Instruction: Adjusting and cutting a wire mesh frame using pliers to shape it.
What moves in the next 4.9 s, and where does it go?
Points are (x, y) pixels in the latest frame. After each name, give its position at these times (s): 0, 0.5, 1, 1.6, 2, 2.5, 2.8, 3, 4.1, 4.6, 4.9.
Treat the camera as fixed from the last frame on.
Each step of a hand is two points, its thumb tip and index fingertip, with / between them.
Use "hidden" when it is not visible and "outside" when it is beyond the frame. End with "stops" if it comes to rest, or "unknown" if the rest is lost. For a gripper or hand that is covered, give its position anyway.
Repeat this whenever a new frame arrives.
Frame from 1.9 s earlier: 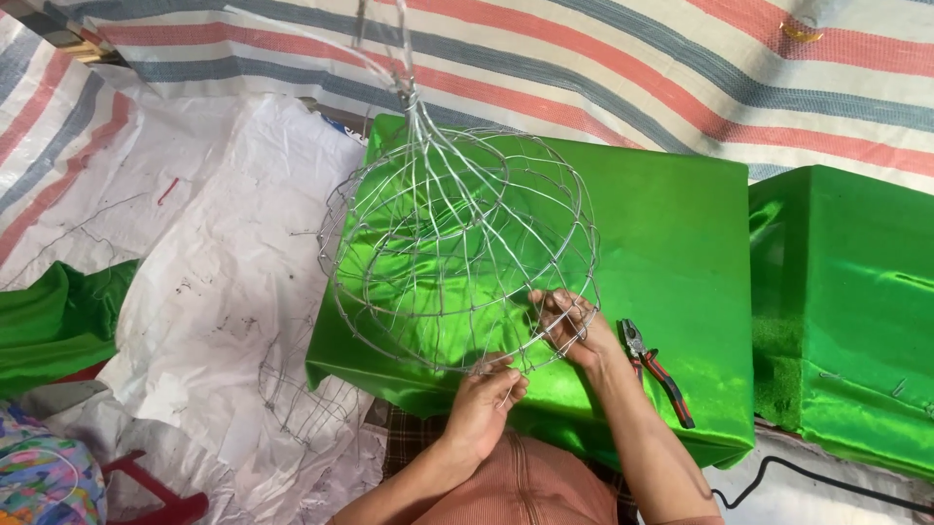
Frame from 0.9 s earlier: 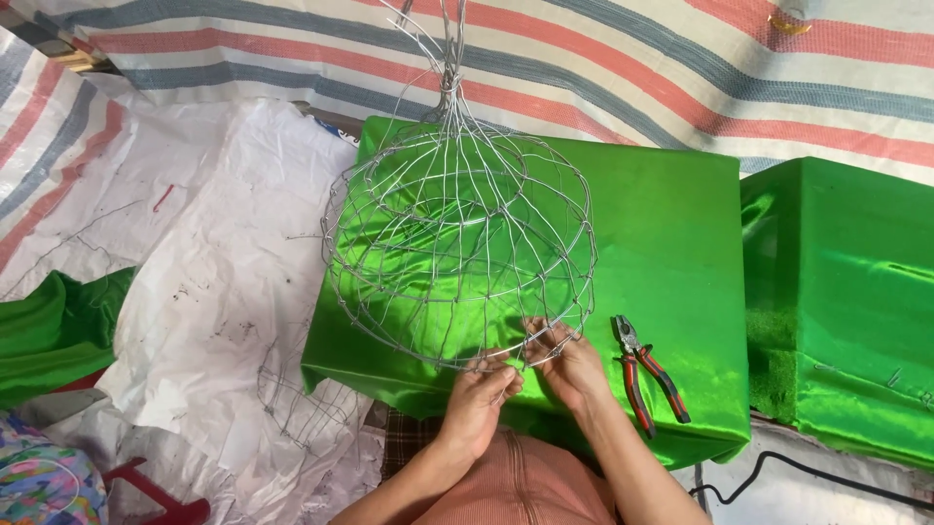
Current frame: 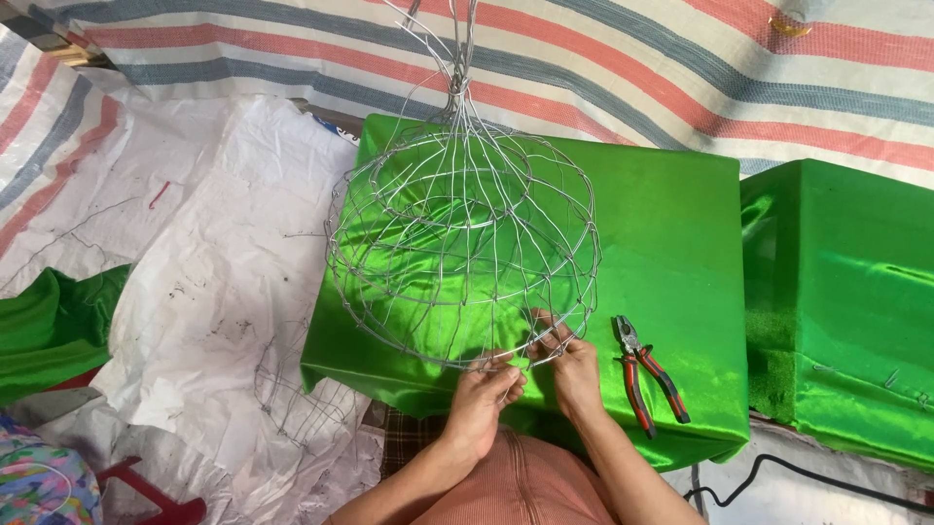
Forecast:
domed wire mesh frame: (463, 236) (461, 234) (463, 235) (466, 236) (467, 231) (471, 220) (473, 215) (472, 215) (474, 221) (484, 228) (475, 238)
red and black pliers: (641, 365) (641, 365) (641, 365) (637, 355) (644, 373) (588, 439) (559, 447) (547, 450) (550, 445) (544, 438) (538, 458)
left hand: (516, 373)/(511, 359) (517, 373)/(512, 359) (518, 372)/(514, 356) (522, 371)/(519, 359) (530, 371)/(533, 353) (543, 364)/(547, 345) (549, 358)/(551, 335) (548, 358)/(551, 336) (551, 362)/(549, 342) (545, 384)/(551, 360) (538, 388)/(544, 365)
right hand: (540, 334)/(536, 314) (538, 337)/(527, 327) (528, 410)/(529, 408) (623, 379)/(643, 377) (655, 388)/(647, 398) (591, 491)/(568, 434) (574, 499)/(567, 477) (569, 501)/(552, 484) (558, 493)/(565, 478) (557, 460)/(555, 466) (543, 492)/(527, 482)

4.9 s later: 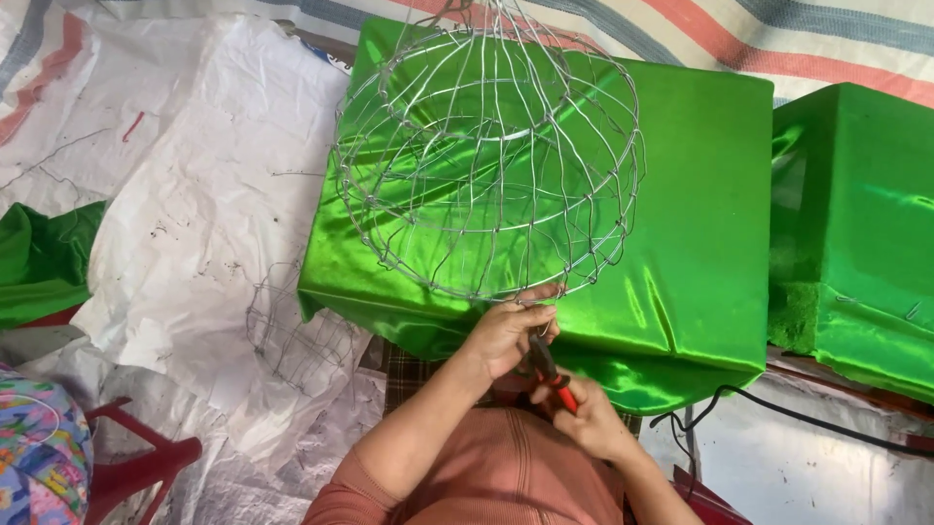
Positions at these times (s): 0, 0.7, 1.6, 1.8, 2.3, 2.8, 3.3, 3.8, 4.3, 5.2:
domed wire mesh frame: (490, 152) (489, 170) (486, 174) (485, 176) (485, 176) (488, 177) stops
red and black pliers: (555, 382) (570, 406) (562, 391) (565, 398) (566, 394) (562, 390) (562, 389) (555, 392) (556, 393) (559, 382)
left hand: (555, 314)/(560, 293) (549, 319)/(546, 295) (531, 332)/(545, 343) (533, 335)/(547, 345) (533, 339)/(546, 337) (530, 340)/(545, 336) (537, 334)/(552, 338) (527, 342)/(547, 330) (522, 349)/(546, 331) (523, 357)/(549, 332)
right hand: (555, 418)/(540, 408) (578, 458)/(547, 424) (563, 438)/(543, 413) (566, 438)/(546, 416) (567, 434)/(548, 417) (561, 425)/(556, 416) (557, 420)/(546, 414) (547, 419)/(536, 407) (551, 420)/(540, 408) (562, 427)/(546, 409)

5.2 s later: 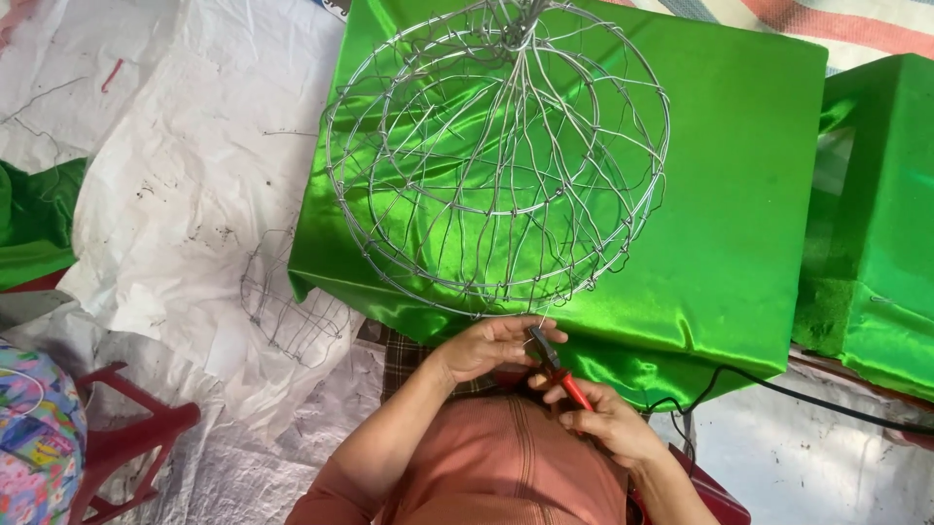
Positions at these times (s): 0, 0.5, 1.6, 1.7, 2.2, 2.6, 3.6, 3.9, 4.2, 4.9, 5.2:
red and black pliers: (562, 378) (562, 380) (561, 377) (558, 376) (545, 374) (543, 372) (546, 374) (550, 374) stops
left hand: (525, 353)/(554, 325) (532, 348)/(553, 332) (522, 348)/(540, 319) (521, 347)/(540, 319) (515, 352)/(542, 322) (516, 349)/(529, 314) (509, 345)/(517, 353) (508, 343)/(520, 357) (514, 339)/(525, 358) (517, 346)/(536, 332) (518, 348)/(531, 336)
right hand: (562, 422)/(546, 403) (560, 418)/(551, 409) (557, 418)/(543, 394) (553, 418)/(538, 395) (534, 408)/(534, 403) (536, 402)/(534, 399) (535, 409)/(525, 388) (540, 411)/(529, 390) (546, 406)/(549, 408) (547, 404)/(527, 395) (548, 402)/(526, 392)

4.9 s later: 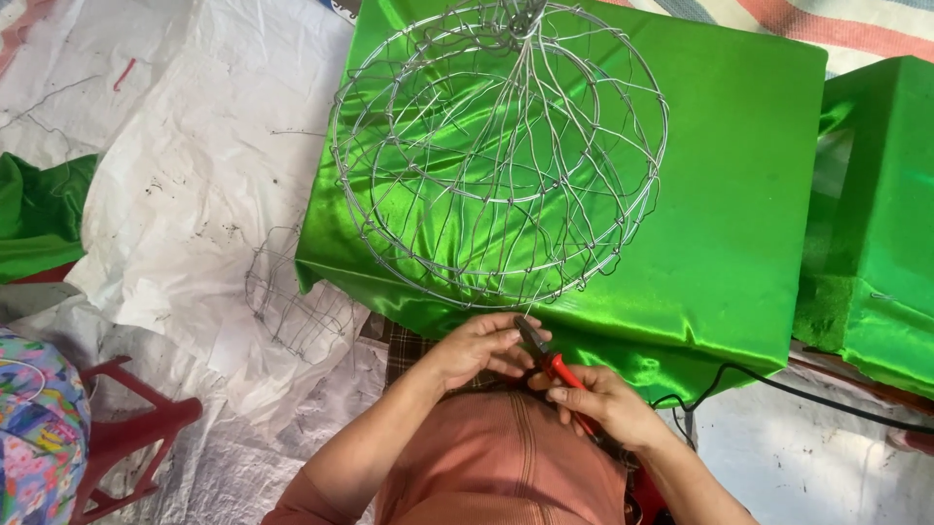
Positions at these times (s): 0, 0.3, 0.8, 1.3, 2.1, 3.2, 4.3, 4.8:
right hand: (551, 394)/(531, 386) (552, 392)/(530, 384) (543, 403)/(538, 402) (547, 394)/(564, 402) (558, 406)/(547, 393) (546, 398)/(545, 395) (540, 392)/(537, 393) (552, 410)/(549, 403)

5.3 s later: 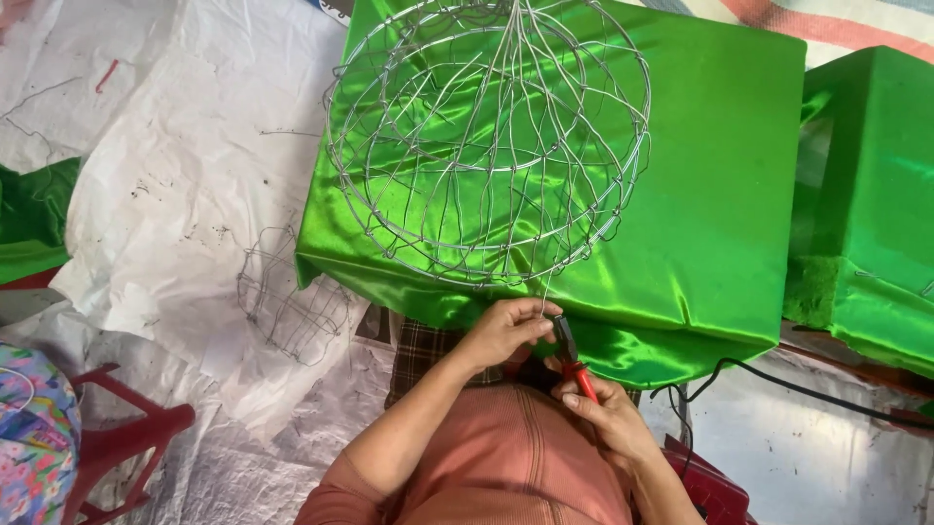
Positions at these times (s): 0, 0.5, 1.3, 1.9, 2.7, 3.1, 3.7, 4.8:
red and black pliers: (575, 367) (584, 372) (681, 255) (674, 230) (678, 237) (686, 249) stops
left hand: (550, 326)/(561, 314) (531, 328)/(544, 320) (519, 325)/(532, 313) (514, 317)/(526, 308) (519, 319)/(530, 307) (518, 327)/(521, 297) (508, 306)/(512, 295) (493, 279)/(484, 262)
right hand: (561, 400)/(560, 396) (567, 402)/(562, 401) (657, 283)/(682, 279) (654, 246)/(681, 252) (659, 264)/(686, 261) (575, 294)/(587, 262) (565, 268)/(554, 245) (587, 259)/(555, 273)

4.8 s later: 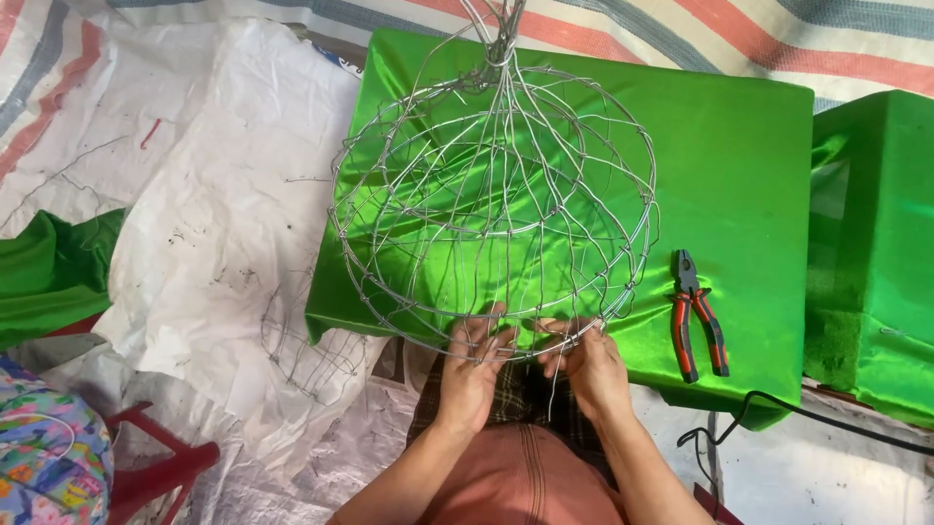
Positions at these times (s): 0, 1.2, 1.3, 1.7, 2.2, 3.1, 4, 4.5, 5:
left hand: (494, 341)/(485, 324) (494, 342)/(480, 332) (493, 341)/(479, 331) (486, 343)/(475, 332) (486, 343)/(475, 329) (517, 377)/(519, 352) (543, 379)/(533, 353) (545, 390)/(528, 342) (554, 402)/(535, 347)
right hand: (589, 320)/(558, 332) (546, 367)/(538, 329) (545, 366)/(539, 332) (538, 371)/(536, 361) (540, 376)/(553, 366) (533, 381)/(529, 351) (538, 376)/(536, 351) (538, 372)/(535, 363) (549, 366)/(555, 391)

